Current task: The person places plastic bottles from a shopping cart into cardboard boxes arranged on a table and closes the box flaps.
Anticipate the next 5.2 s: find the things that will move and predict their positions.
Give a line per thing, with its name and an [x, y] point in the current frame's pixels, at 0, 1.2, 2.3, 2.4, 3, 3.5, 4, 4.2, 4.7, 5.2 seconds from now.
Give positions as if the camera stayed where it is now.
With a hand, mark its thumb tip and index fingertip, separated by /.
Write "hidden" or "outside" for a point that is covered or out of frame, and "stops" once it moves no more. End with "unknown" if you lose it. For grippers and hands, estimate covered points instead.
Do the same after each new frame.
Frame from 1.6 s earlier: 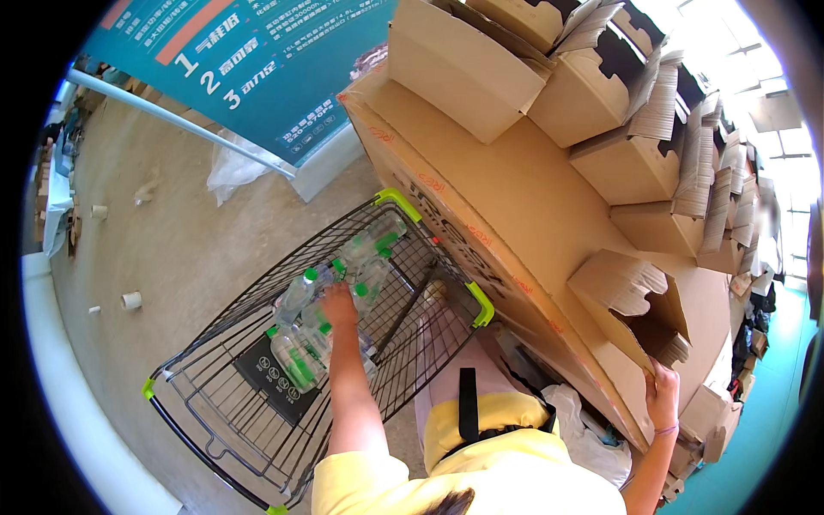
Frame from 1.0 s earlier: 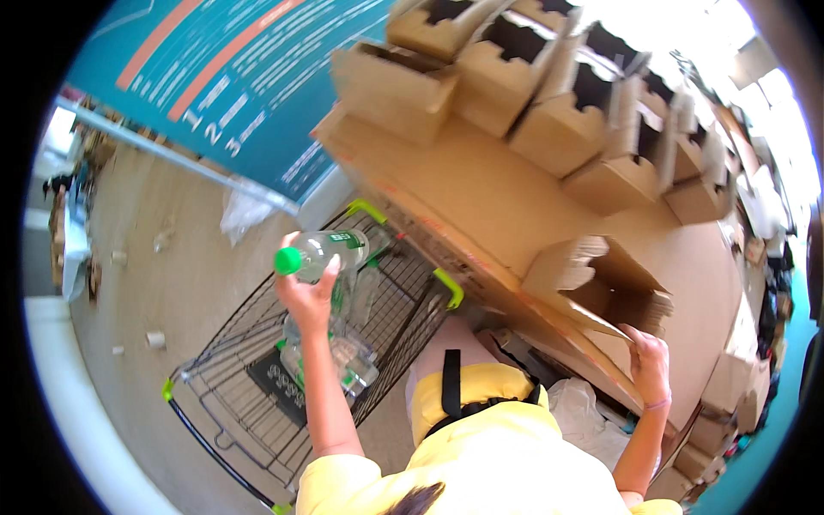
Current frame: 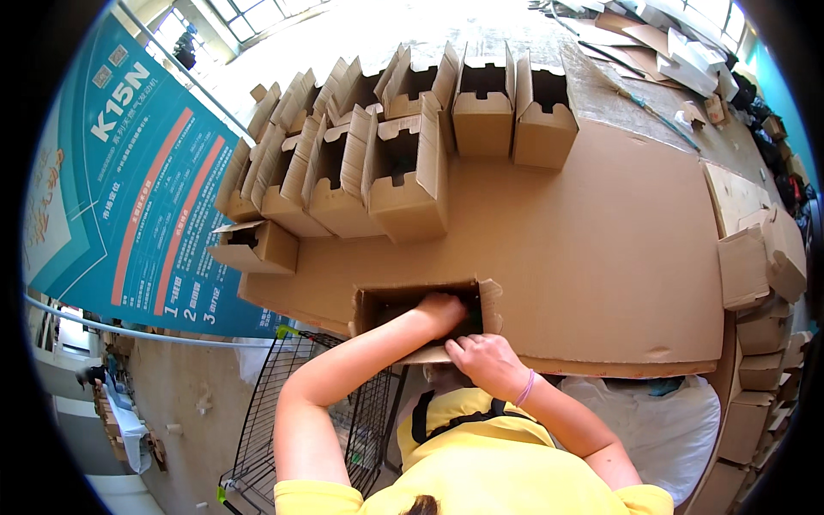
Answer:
small cardboard box: [425, 319] [453, 313] [264, 277] [265, 277] [257, 282] stops
brown cardboard box: [783, 251] [783, 251] [783, 251] [783, 251] [783, 251] [783, 251] [784, 251] [784, 253] [773, 249] [729, 230]
left hand: [454, 321]/[451, 319] [412, 349]/[428, 295] [242, 291]/[241, 263] [241, 289]/[241, 261] [245, 301]/[233, 271] [433, 277]/[436, 237] [506, 334]/[517, 310] stops
right hand: [464, 359]/[458, 352] [481, 326]/[498, 308] [271, 289]/[296, 292] [270, 287]/[292, 290] [443, 311]/[448, 295] [645, 293]/[655, 284] [788, 285]/[790, 302] [799, 280]/[804, 299] [791, 265]/[787, 283] [707, 244]/[715, 253]

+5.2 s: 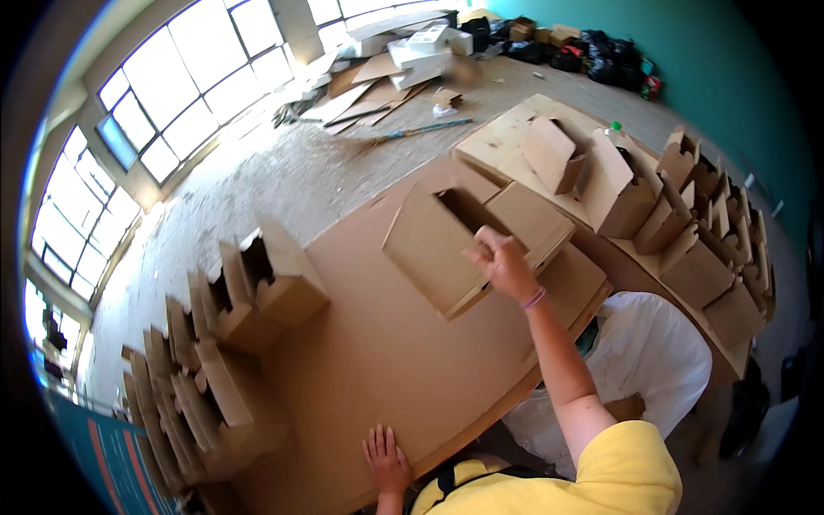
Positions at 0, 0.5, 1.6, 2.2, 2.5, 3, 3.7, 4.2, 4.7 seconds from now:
brown cardboard box: [444, 251] [280, 492] [314, 500] [293, 511] [289, 514] outside [294, 508] [295, 505] [316, 489]
clear bottle with green cap: hidden hidden outside outside outside [309, 508] [320, 488] [320, 488] hidden
left hand: [400, 450]/[391, 430] [363, 510]/[357, 501] outside outside outside [303, 505]/[295, 494] [318, 501]/[317, 492] [320, 505]/[301, 494] [346, 496]/[311, 465]
right hand: [467, 253]/[485, 247] [366, 470]/[372, 466] [369, 493]/[362, 490] [368, 494]/[360, 491] [363, 494]/[358, 491] [359, 497]/[359, 494] [360, 488]/[352, 484] [359, 474]/[345, 460] [368, 457]/[363, 422]

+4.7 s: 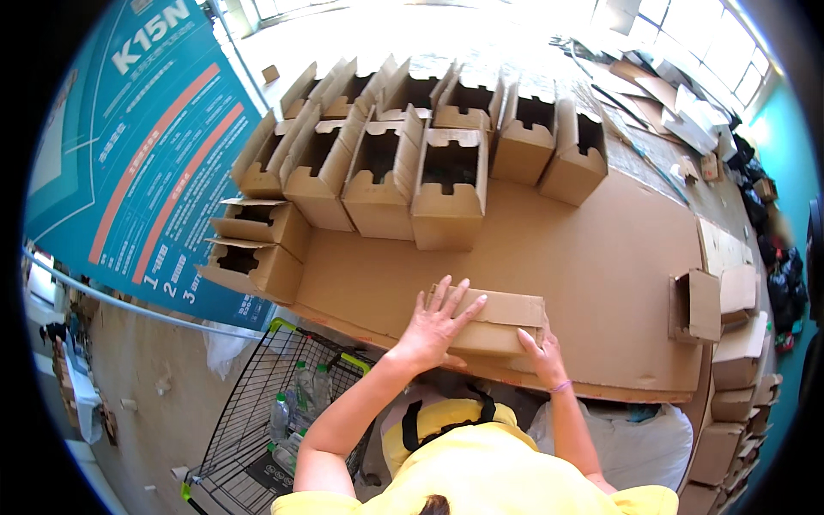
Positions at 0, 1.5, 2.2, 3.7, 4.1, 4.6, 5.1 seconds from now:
brown cardboard box: [489, 322] [343, 237] hidden [336, 242] stops
large cardboard box: hidden [753, 331] [752, 352] [563, 319] [456, 321] [449, 314] [445, 316]
clear bottle with green cap: hidden hidden hidden hidden [315, 443] [340, 447] [340, 437]
left hand: [461, 348]/[484, 297] [324, 267]/[327, 237] [545, 382]/[561, 348] [510, 402]/[512, 378] [326, 408]/[323, 403] [344, 441]/[327, 451] [357, 433]/[334, 431]
right hand: [518, 335]/[535, 307] [452, 314]/[449, 309] [740, 342]/[749, 349] [568, 335]/[569, 334] [565, 338]/[559, 325] [569, 364]/[544, 330] [552, 376]/[531, 337]

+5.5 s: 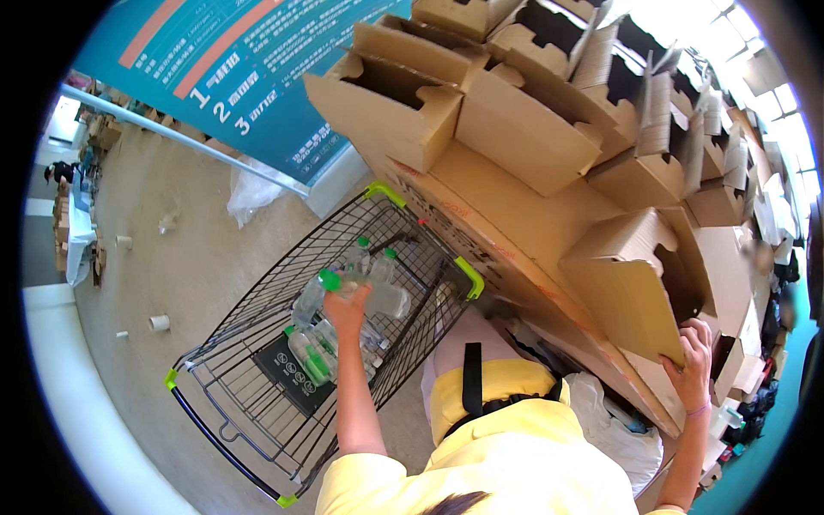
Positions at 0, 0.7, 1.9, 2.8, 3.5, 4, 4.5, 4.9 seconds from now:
large cardboard box: [640, 286] [732, 344] [632, 281] [630, 270] [661, 267] [714, 308] stops
clear bottle with green cap: [371, 296] [689, 311] hidden hidden [627, 275] [627, 275] hidden hidden
clear bottle with green cap: [381, 270] [381, 270] [381, 270] [424, 311] [388, 280] [752, 272] [600, 282] [662, 293]
left hand: [369, 287]/[346, 275] [670, 326]/[682, 308] [385, 290]/[385, 285] [432, 323]/[416, 302] [391, 281]/[372, 266] [743, 328]/[749, 182] [572, 299]/[590, 286] [655, 300]/[659, 270]
right hand: [663, 362]/[674, 342] [638, 362]/[644, 361] [668, 341]/[672, 333] [667, 351]/[673, 341] [651, 349]/[659, 344] [655, 350]/[666, 350] [645, 345]/[655, 348] [655, 343]/[684, 323]

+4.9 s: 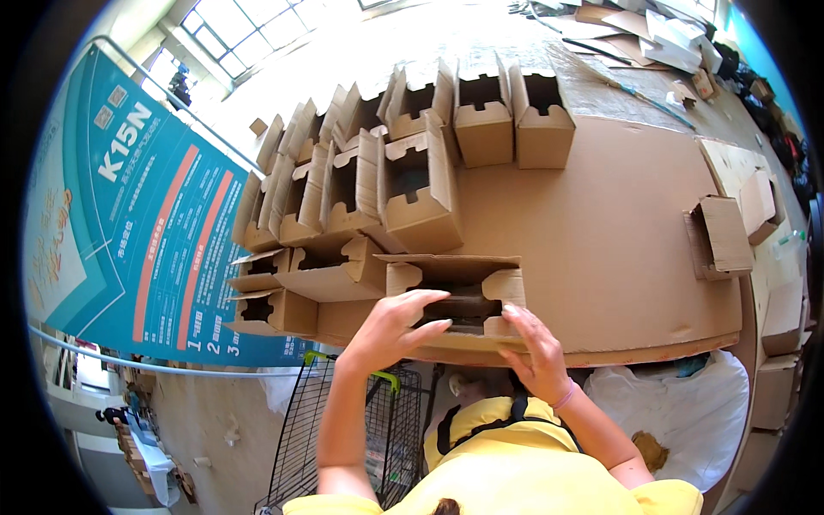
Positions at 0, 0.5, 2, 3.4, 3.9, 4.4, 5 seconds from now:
large cardboard box: [456, 306] [445, 310] [500, 170] [509, 176] stops
brown cardboard box: hidden hidden [791, 310] [791, 325] [789, 291] [486, 326] [439, 356]
left hand: [443, 325]/[441, 297] [413, 270]/[392, 225] [460, 202]/[476, 152] [552, 340]/[564, 312] [569, 337]/[580, 307] [516, 384]/[512, 369] [380, 437]/[379, 437]
right hand: [505, 346]/[510, 310] [510, 309]/[535, 270] [541, 174]/[535, 173] [770, 322]/[776, 325] [783, 341]/[784, 337] [586, 293]/[580, 286] [555, 335]/[545, 320]

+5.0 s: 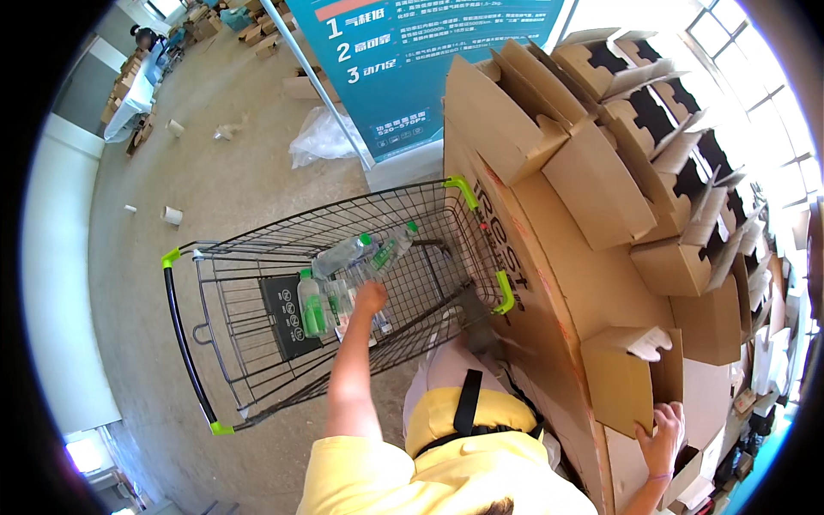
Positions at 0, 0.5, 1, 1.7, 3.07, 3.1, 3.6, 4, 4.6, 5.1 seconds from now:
brown cardboard box: [631, 377] [629, 380] [632, 379] [711, 414] [711, 412] [709, 411] [683, 405] [694, 390] [702, 372] [698, 372]
clear bottle with green cap: [393, 247] [397, 243] [440, 301] [599, 259] [636, 368] [636, 368] hidden hidden hidden hidden
left hand: [382, 291]/[380, 288] [404, 270]/[385, 248] [450, 318]/[441, 294] [570, 236]/[575, 180] [614, 354]/[615, 333] [613, 351]/[612, 331] [583, 356]/[642, 344] [618, 345]/[665, 344] [649, 316]/[689, 314] [651, 316]/[692, 315]
right hand: [639, 430]/[650, 417] [637, 447]/[640, 434] [633, 447]/[634, 438] [620, 431]/[627, 427] [620, 406]/[645, 397] [623, 404]/[647, 396] [620, 395]/[621, 395] [649, 392]/[642, 387] [661, 415]/[671, 414] [629, 471]/[628, 474]

